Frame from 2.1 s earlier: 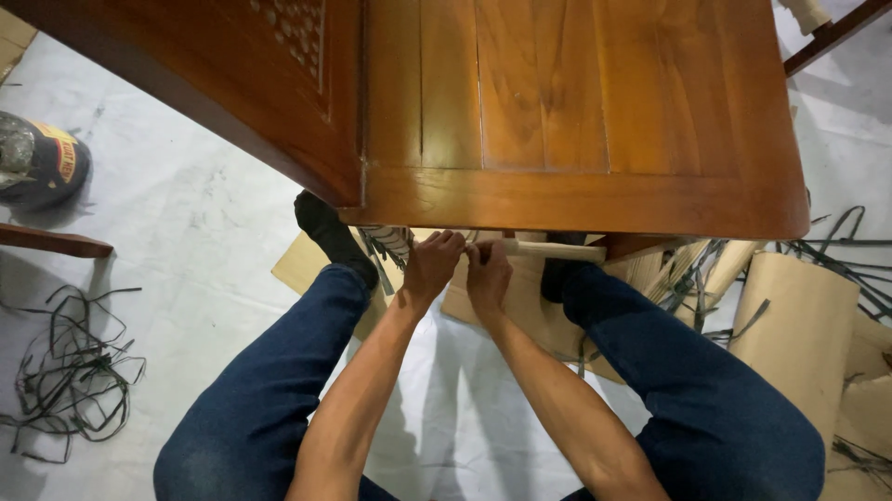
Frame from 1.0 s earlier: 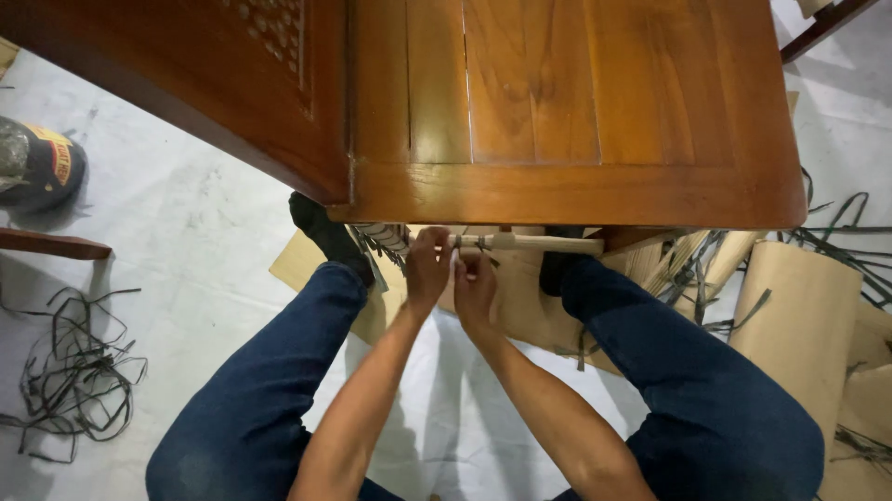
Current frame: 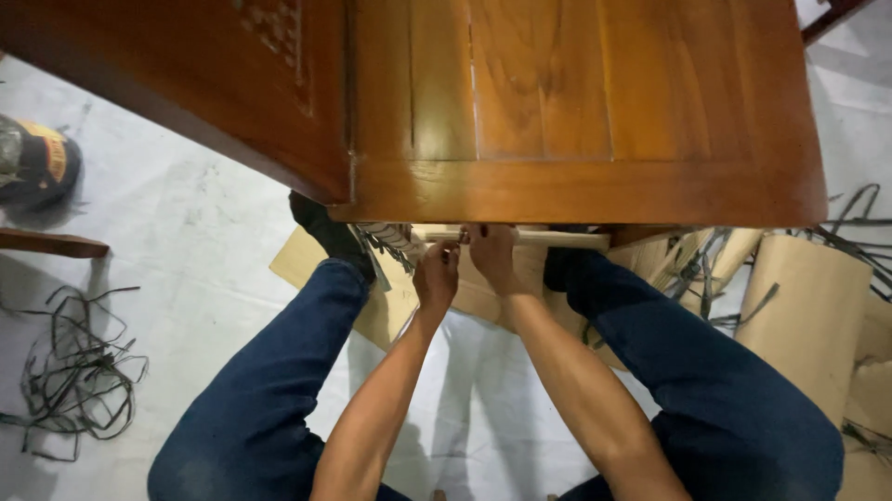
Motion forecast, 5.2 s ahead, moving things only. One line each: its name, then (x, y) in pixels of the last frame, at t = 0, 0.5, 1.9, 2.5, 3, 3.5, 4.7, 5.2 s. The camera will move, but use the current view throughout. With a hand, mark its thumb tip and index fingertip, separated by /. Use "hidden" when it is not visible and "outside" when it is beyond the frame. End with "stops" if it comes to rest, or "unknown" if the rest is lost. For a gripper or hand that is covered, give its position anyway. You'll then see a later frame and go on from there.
short black tie strap: (461, 238) (463, 238) (463, 242) (464, 239) (463, 241) (461, 238) (480, 238) (480, 238)
left hand: (457, 252)/(458, 251) (462, 246)/(457, 248) (463, 249)/(457, 254) (461, 247)/(457, 248) (457, 245)/(452, 246) (451, 238)/(448, 238) (374, 462)/(358, 444) outside
right hand: (467, 224)/(472, 230) (469, 227)/(467, 237) (472, 252)/(469, 255) (468, 244)/(463, 250) (467, 245)/(461, 251) (469, 249)/(462, 254) (488, 325)/(482, 313) (513, 481)/(501, 465)

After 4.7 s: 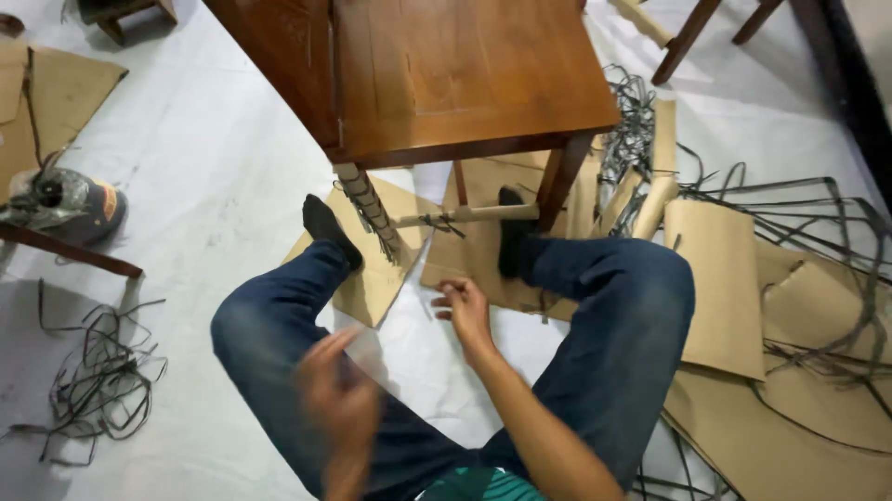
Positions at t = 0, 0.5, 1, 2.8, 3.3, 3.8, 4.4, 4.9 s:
long folded cardboard strip: (617, 205) (617, 205) (617, 205) (583, 295) (594, 317) (614, 356) (619, 392) (679, 331)
left hand: (367, 359)/(354, 342) (308, 414)/(304, 422) (464, 362)/(461, 347) unknown
right hand: (449, 298)/(445, 293) (466, 363)/(458, 355) (660, 305)/(665, 291) (589, 331)/(577, 322) (609, 367)/(610, 347) (653, 408)/(647, 384) (683, 446)/(674, 429) (687, 389)/(696, 378)

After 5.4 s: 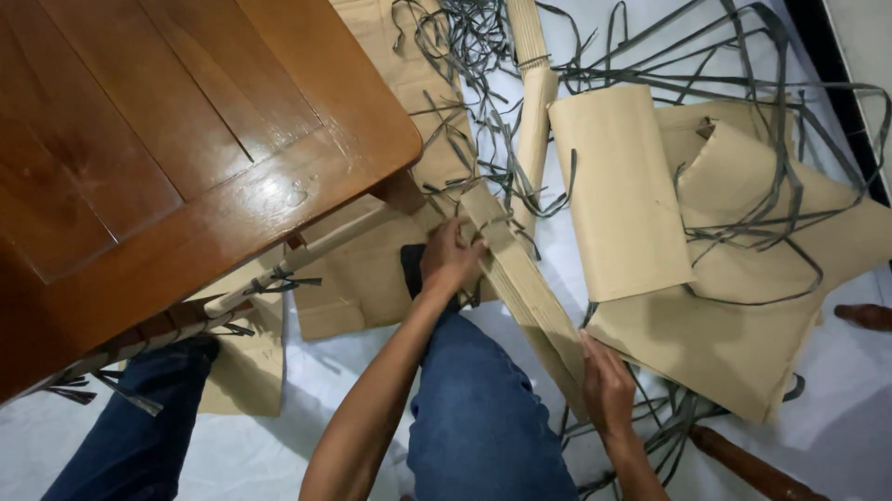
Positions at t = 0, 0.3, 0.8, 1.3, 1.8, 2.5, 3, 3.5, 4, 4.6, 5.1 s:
long folded cardboard strip: (527, 295) (560, 308) (574, 318) (574, 318) hidden hidden hidden hidden hidden hidden hidden
thin black tie strap: (467, 230) (456, 239) (430, 258) (373, 282) (365, 310) (361, 324) (342, 322) (323, 328) (293, 314) (279, 291) (287, 278)
curved black tie strap: (564, 198) (564, 198) (564, 198) (533, 176) (416, 302) (398, 333) (392, 360) (397, 373) stops
left hand: (478, 244)/(468, 226) (443, 229)/(438, 232) (429, 280)/(429, 281) (382, 311)/(384, 314) (370, 318)/(376, 309) (378, 334)/(377, 328) (366, 331)/(371, 330) (328, 369)/(336, 363) (297, 325)/(297, 319) (295, 285)/(290, 273) (296, 286)/(299, 290)
right hand: (586, 355)/(583, 336) (598, 364)/(599, 348) (498, 220)/(535, 189) (543, 194)/(542, 201) (469, 251)/(479, 269) (380, 317)/(385, 317) (388, 319)/(387, 323) (370, 335)/(377, 333) (284, 295)/(289, 284) (231, 244)/(231, 249) (276, 257)/(290, 258)

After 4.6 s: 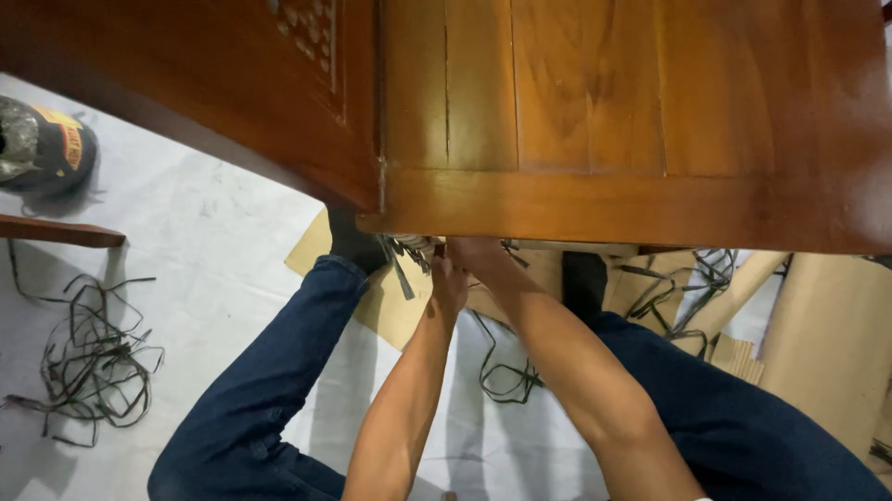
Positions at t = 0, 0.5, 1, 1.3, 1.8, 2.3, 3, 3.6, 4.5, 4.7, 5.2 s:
thin black tie strap: (443, 253) (459, 247) (466, 253) hidden hidden hidden (459, 256) (459, 255) (470, 261) stops
left hand: (450, 254)/(449, 239) (460, 258)/(458, 262) (467, 267)/(463, 274) (479, 241)/(473, 255) (479, 241)/(478, 252) (476, 245)/(480, 253) (462, 249)/(468, 252) (453, 262)/(461, 263) (469, 292)/(474, 301) (476, 293)/(480, 304) (470, 297)/(476, 308)
right hand: (444, 194)/(437, 197) (465, 225)/(474, 232) (472, 265)/(470, 273) (480, 262)/(477, 269) (547, 282)/(543, 288) (490, 260)/(489, 266) (477, 279)/(476, 285) (465, 243)/(466, 246) (479, 236)/(477, 234) (466, 236)/(475, 234) (470, 228)/(477, 229)

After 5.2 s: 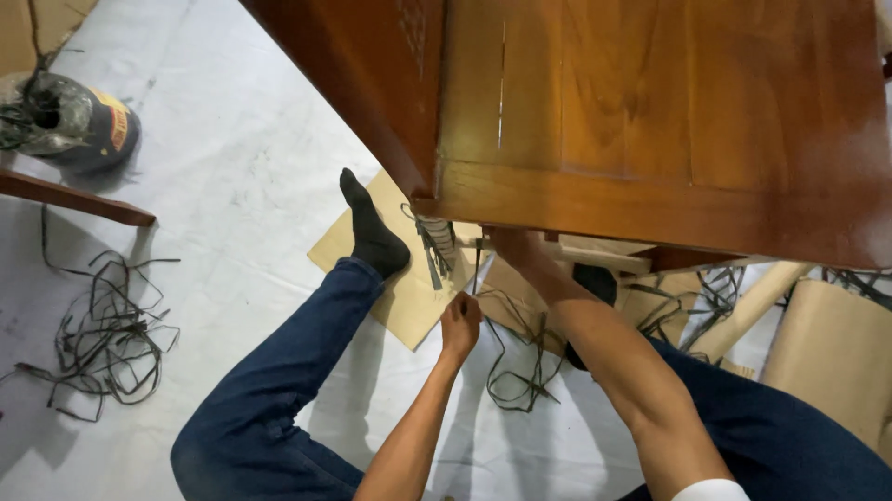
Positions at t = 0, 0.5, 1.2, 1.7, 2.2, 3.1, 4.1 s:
left hand: (474, 298)/(479, 310) (463, 276)/(463, 279) (474, 249)/(474, 253) (465, 253)/(477, 244) (472, 258)/(472, 264) (462, 267)/(464, 273) (464, 273)/(464, 279)
right hand: (476, 234)/(483, 236) (474, 236)/(474, 240) (476, 246)/(477, 248) (477, 247)/(486, 248) (491, 254)/(482, 254) (494, 225)/(502, 241) (483, 246)/(494, 244)

